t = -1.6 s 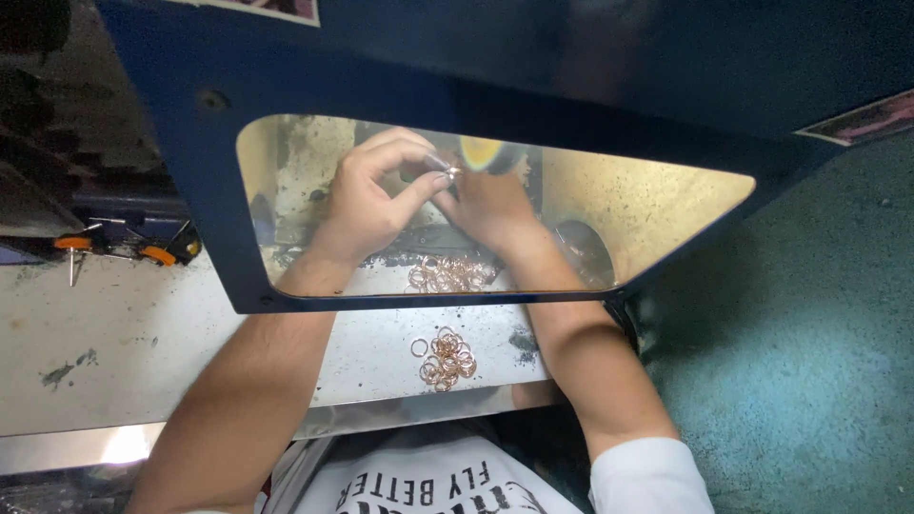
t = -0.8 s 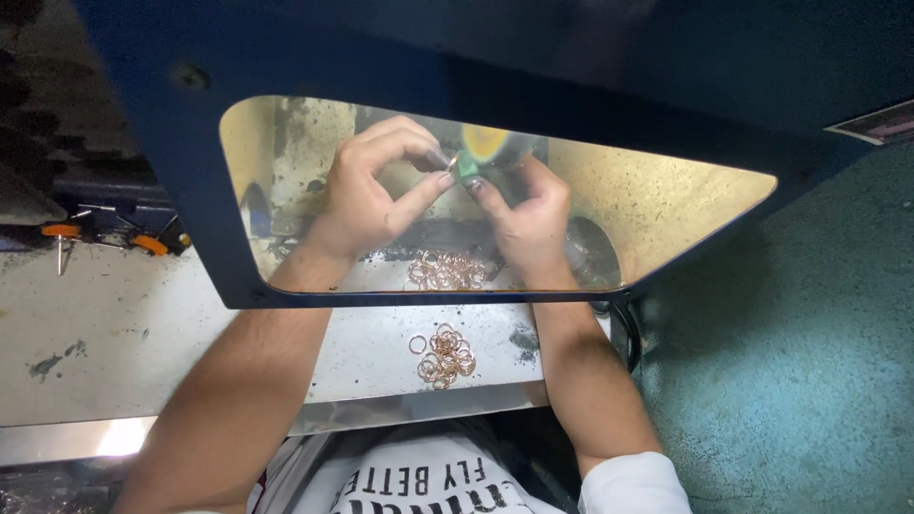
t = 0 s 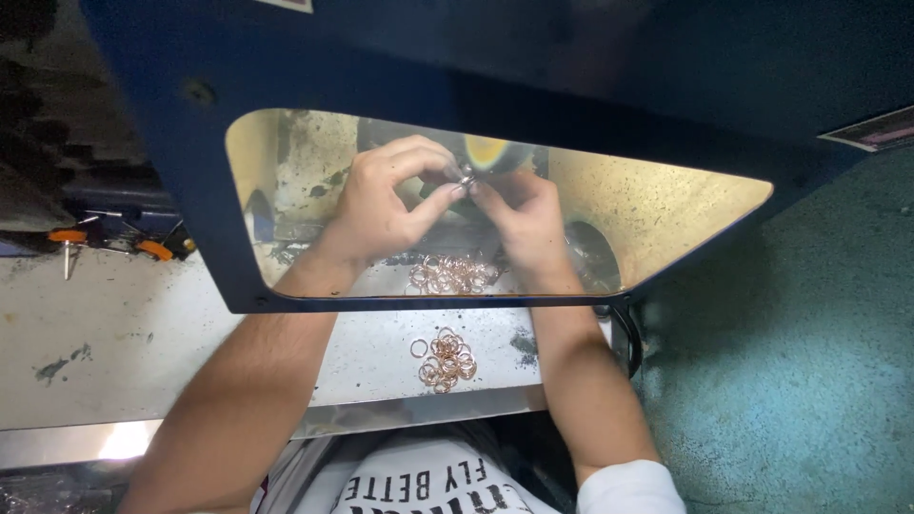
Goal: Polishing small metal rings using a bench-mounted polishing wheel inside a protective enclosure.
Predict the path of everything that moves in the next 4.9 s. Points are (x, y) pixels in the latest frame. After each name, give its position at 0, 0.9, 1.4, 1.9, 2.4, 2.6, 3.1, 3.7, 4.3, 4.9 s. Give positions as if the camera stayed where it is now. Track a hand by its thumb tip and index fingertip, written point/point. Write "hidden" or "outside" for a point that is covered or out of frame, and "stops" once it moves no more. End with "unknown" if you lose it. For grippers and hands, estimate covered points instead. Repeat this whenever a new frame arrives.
small metal ring: (467, 183) (472, 169) (476, 175) (471, 168) (476, 173) (479, 178) (493, 198) (469, 173) (478, 175) (479, 174)
left hand: (461, 183)/(460, 179) (471, 165)/(467, 166) (476, 172)/(470, 171) (470, 168)/(467, 169) (471, 170)/(468, 172) (477, 183)/(474, 176) (486, 199)/(484, 198) (462, 170)/(467, 170) (484, 175)/(487, 171) (478, 176)/(475, 171)
right hand: (464, 182)/(465, 179) (482, 176)/(473, 175) (479, 173)/(471, 182) (477, 173)/(467, 184) (479, 173)/(469, 189) (481, 184)/(472, 199) (495, 198)/(495, 195) (471, 182)/(469, 193) (480, 178)/(475, 183) (486, 178)/(476, 181)

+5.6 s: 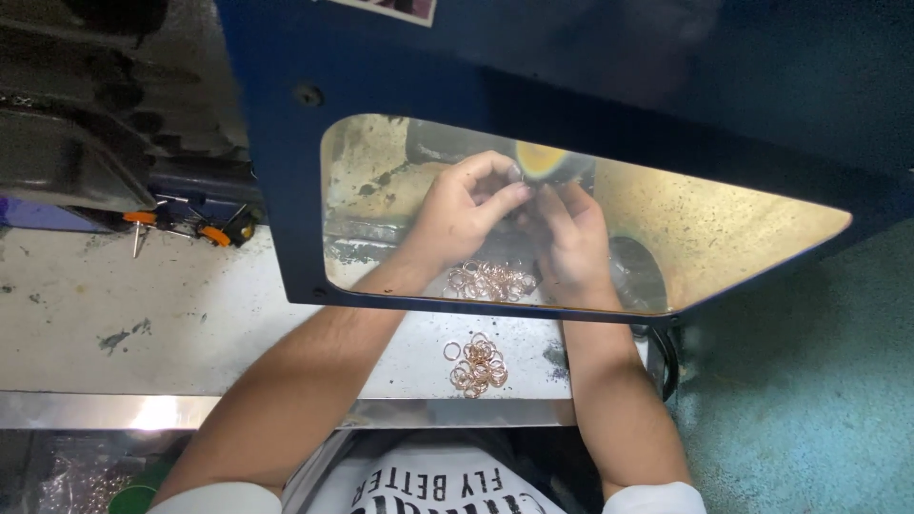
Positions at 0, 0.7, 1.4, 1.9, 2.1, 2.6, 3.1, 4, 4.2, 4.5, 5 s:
small metal ring: (531, 184) (531, 182) (525, 178) (530, 182) (523, 176) (532, 181) (524, 179) (529, 182) (518, 168) (525, 184) (526, 186)
left hand: (532, 191)/(529, 185) (529, 183)/(527, 181) (531, 188)/(528, 183) (532, 193)/(529, 186) (526, 190)/(523, 183) (531, 185)/(531, 185) (525, 185)/(523, 191) (534, 179)/(539, 181) (521, 176)/(527, 174) (522, 182)/(519, 177) (521, 189)/(514, 171)

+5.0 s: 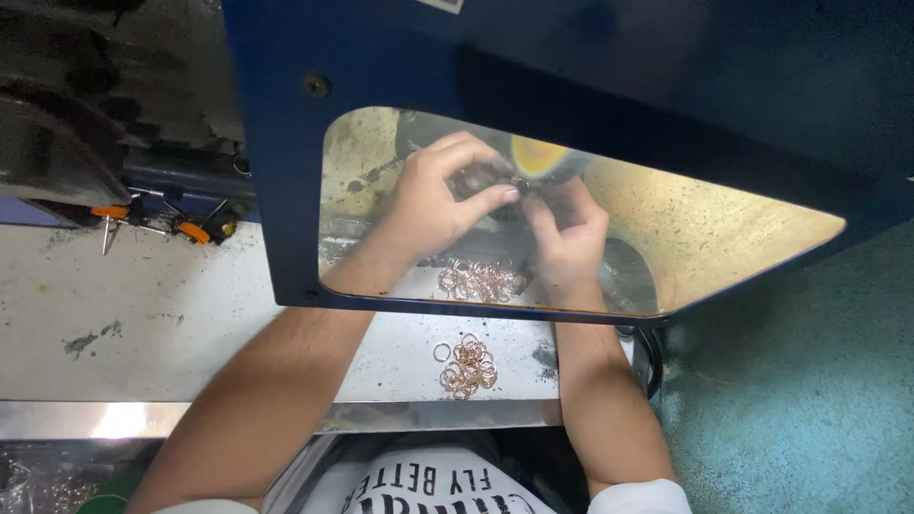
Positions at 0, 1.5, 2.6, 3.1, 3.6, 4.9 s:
small metal ring: (520, 186) (524, 183) (523, 209) (522, 217) (521, 216) (530, 192)
left hand: (516, 189)/(509, 171) (515, 187)/(516, 180) (525, 211)/(520, 196) (517, 226)/(515, 205) (514, 218)/(511, 201) (523, 194)/(524, 194)
right hand: (524, 193)/(526, 176) (530, 193)/(526, 182) (527, 213)/(533, 207) (526, 213)/(527, 209) (532, 216)/(533, 211) (525, 190)/(526, 184)

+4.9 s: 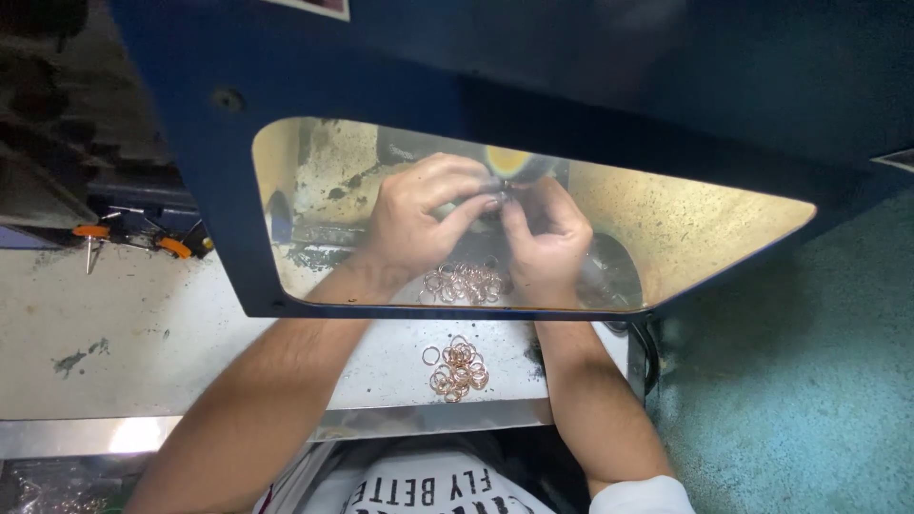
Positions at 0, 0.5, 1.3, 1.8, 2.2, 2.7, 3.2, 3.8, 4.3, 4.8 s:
right hand: (499, 188)/(501, 183) (506, 187)/(508, 182) (507, 189)/(512, 188) stops

